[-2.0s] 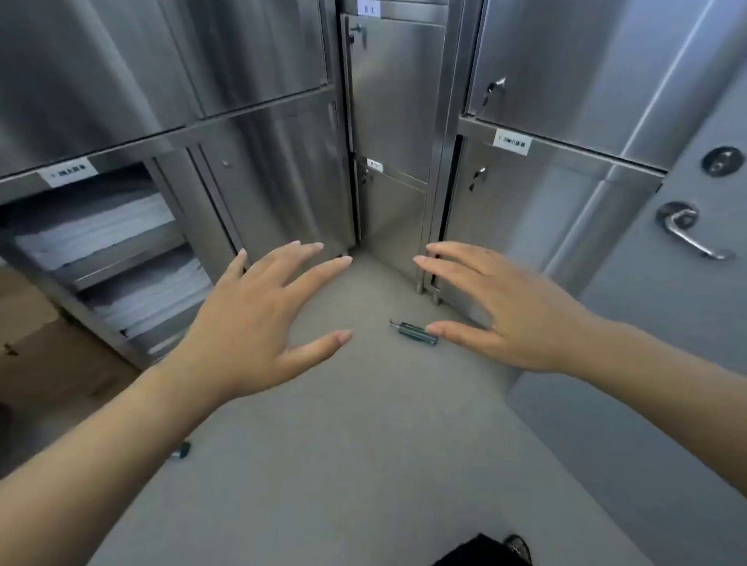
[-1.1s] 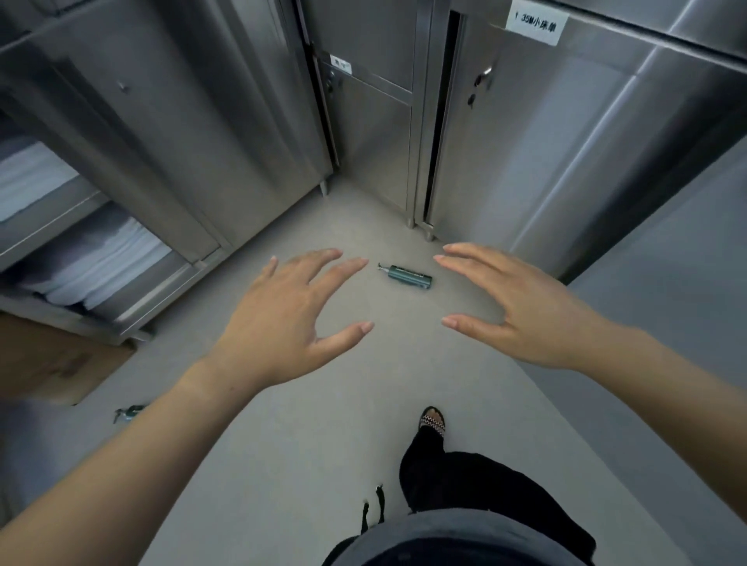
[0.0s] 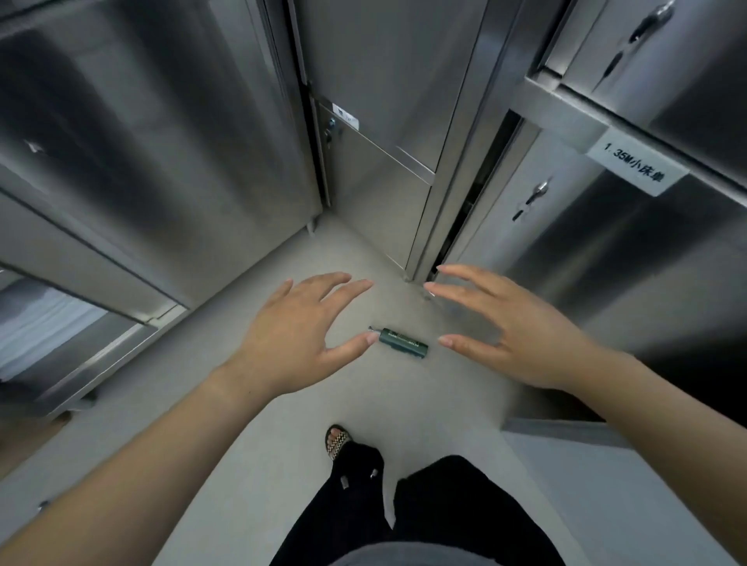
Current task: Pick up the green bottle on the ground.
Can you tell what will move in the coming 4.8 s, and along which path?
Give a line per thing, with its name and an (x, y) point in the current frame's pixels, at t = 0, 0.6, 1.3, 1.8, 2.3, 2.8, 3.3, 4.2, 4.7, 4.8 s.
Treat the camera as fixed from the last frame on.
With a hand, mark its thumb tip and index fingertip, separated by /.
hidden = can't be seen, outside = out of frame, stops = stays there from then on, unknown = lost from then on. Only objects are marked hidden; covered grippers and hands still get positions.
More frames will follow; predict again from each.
green pump bottle: (402, 342) (402, 342) (402, 342) (402, 342) (398, 346) (383, 330) (321, 307) outside outside outside
left hand: (374, 330)/(368, 280) (387, 253)/(364, 235) (370, 331)/(360, 320) (367, 360)/(357, 348) (361, 366)/(351, 354) (342, 356)/(329, 349) (257, 339)/(234, 328) outside outside outside
right hand: (442, 337)/(425, 285) (434, 230)/(412, 210) (394, 328)/(386, 314) (394, 349)/(386, 330) (391, 349)/(383, 328) (375, 334)/(365, 310) (305, 314)/(283, 270) outside outside outside

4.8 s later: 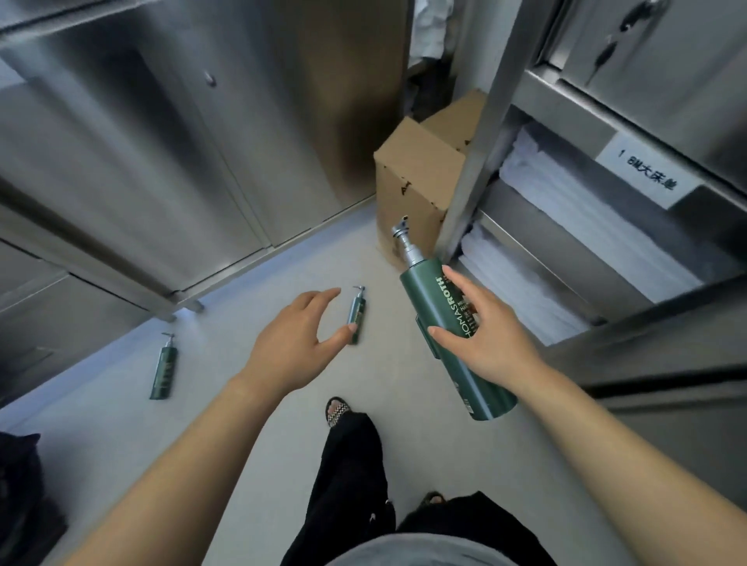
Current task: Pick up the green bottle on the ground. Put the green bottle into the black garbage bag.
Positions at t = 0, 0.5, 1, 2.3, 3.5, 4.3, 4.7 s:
green pump bottle: (455, 336) (393, 213) (387, 210) (384, 308) (287, 187) (155, 106) (43, 140)
green pump bottle: (356, 317) (356, 317) (356, 317) (356, 318) (230, 210) (103, 148) (12, 211)
left hand: (352, 320)/(339, 284) (322, 220)/(314, 200) (343, 234)/(331, 224) (361, 314)/(357, 296) (242, 192)/(192, 159) (109, 125)/(23, 100) (0, 186)/outside
right hand: (430, 328)/(442, 264) (377, 216)/(388, 166) (375, 217)/(374, 184) (378, 307)/(383, 287) (275, 192)/(278, 145) (148, 121)/(126, 61) (27, 155)/outside

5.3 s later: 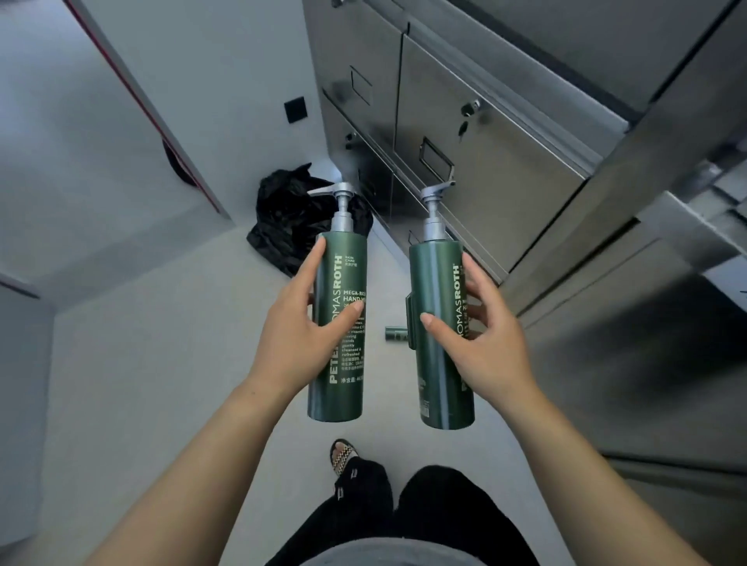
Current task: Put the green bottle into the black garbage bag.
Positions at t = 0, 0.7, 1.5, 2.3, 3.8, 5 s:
green pump bottle: (441, 329) (330, 153) (287, 109) (287, 141) (342, 243) (327, 255)
green pump bottle: (338, 322) (245, 163) (211, 87) (234, 113) (310, 235) (304, 241)
left hand: (362, 304)/(321, 234) (256, 127)/(220, 74) (212, 54)/(199, 10) (239, 88)/(242, 54) (312, 235)/(319, 216) (296, 233)/(299, 220)
right hand: (424, 315)/(466, 250) (303, 113)/(327, 63) (254, 63)/(281, 27) (262, 96)/(290, 74) (330, 230)/(345, 219) (314, 240)/(331, 227)

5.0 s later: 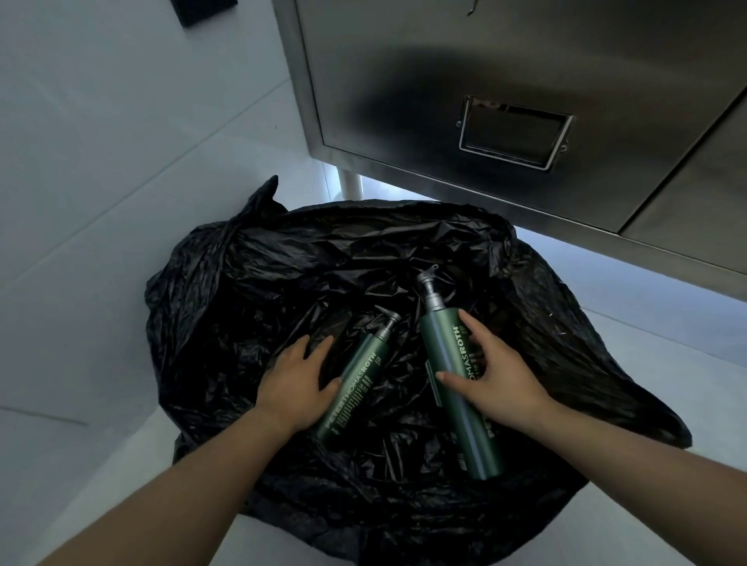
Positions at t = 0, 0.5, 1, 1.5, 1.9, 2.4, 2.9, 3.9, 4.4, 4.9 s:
green pump bottle: (459, 389) (414, 390) stops
green pump bottle: outside outside outside outside outside outside outside (441, 371) (423, 378) (365, 387)
left hand: (341, 373)/(327, 329) (343, 365)/(327, 320) (505, 328)/(504, 268) outside (705, 511)/(687, 454) (694, 516)/(681, 458) outside (346, 366)/(339, 318) (348, 368)/(341, 321) (359, 359)/(351, 313)
right hand: (436, 373)/(461, 304) (434, 359)/(454, 297) (710, 357)/(739, 297) outside outside outside outside (429, 371)/(449, 309) (407, 378)/(424, 329) (413, 359)/(425, 308)

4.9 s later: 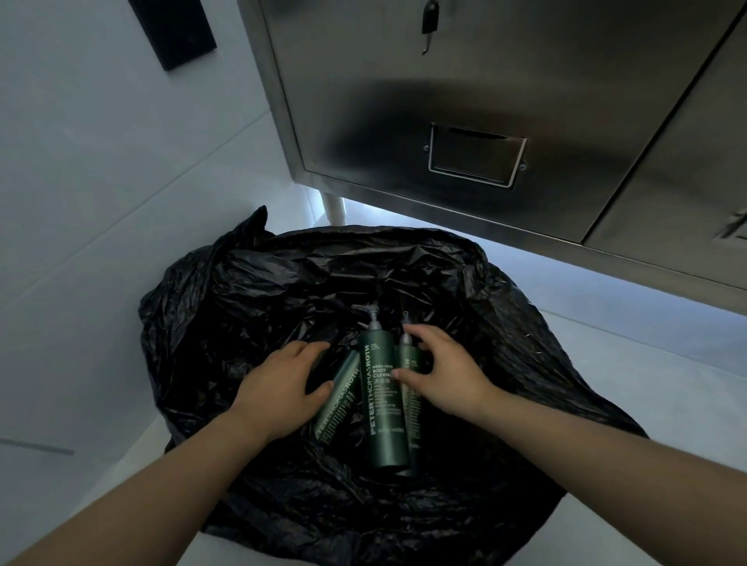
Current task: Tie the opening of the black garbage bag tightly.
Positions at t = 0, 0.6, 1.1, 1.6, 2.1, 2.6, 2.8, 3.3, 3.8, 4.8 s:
black garbage bag: (362, 397) (370, 390) (417, 356) (429, 340) (330, 333) (239, 315) (239, 312) (283, 332) (279, 335) (287, 325)
left hand: (337, 374)/(330, 329) (463, 363)/(457, 317) (549, 335)/(543, 287) (555, 362)/(554, 343) (428, 285)/(440, 274) (394, 247)/(396, 244) (392, 250)/(392, 245) (321, 275)/(325, 274) (289, 244)/(292, 240) (257, 255)/(262, 256)
right hand: (390, 371)/(402, 322) (577, 392)/(584, 359) (595, 328)/(600, 309) (549, 292)/(555, 275) (489, 281)/(469, 274) (398, 264)/(392, 265) (394, 270)/(392, 264) (339, 291)/(333, 291) (349, 271)/(352, 277) (344, 280)/(341, 284)

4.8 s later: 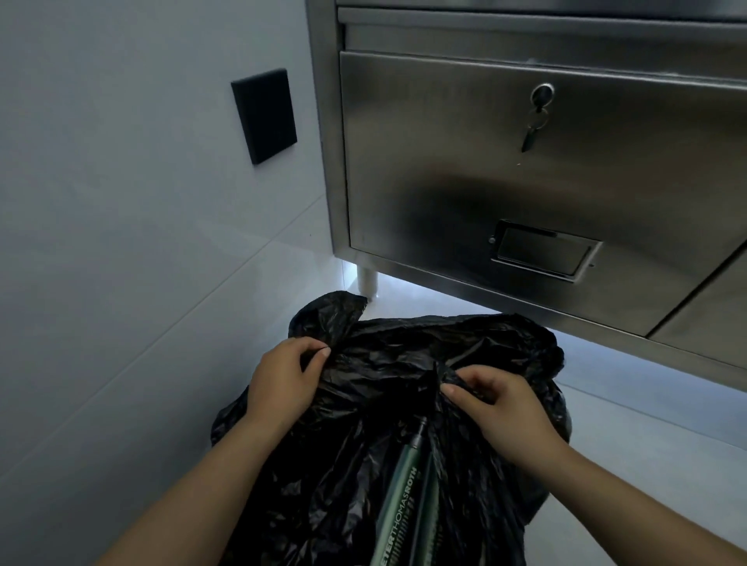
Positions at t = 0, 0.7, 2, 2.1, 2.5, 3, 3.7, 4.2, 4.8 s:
black garbage bag: (385, 443) (442, 456) (573, 471) (650, 432) (695, 397) (578, 453) (556, 458) (540, 428) (544, 433)
left hand: (325, 347)/(328, 347) (456, 424)/(460, 423) (518, 275)/(541, 257) (571, 192)/(598, 167) (616, 165)/(648, 135) (544, 306)/(583, 282) (586, 316)/(577, 320) (512, 282)/(506, 289) (518, 287)/(516, 289)
right hand: (441, 387)/(440, 393) (482, 355)/(483, 352) outside outside outside (611, 307)/(628, 296) (573, 328)/(585, 310) (566, 347)/(571, 307) (576, 329)/(589, 293)

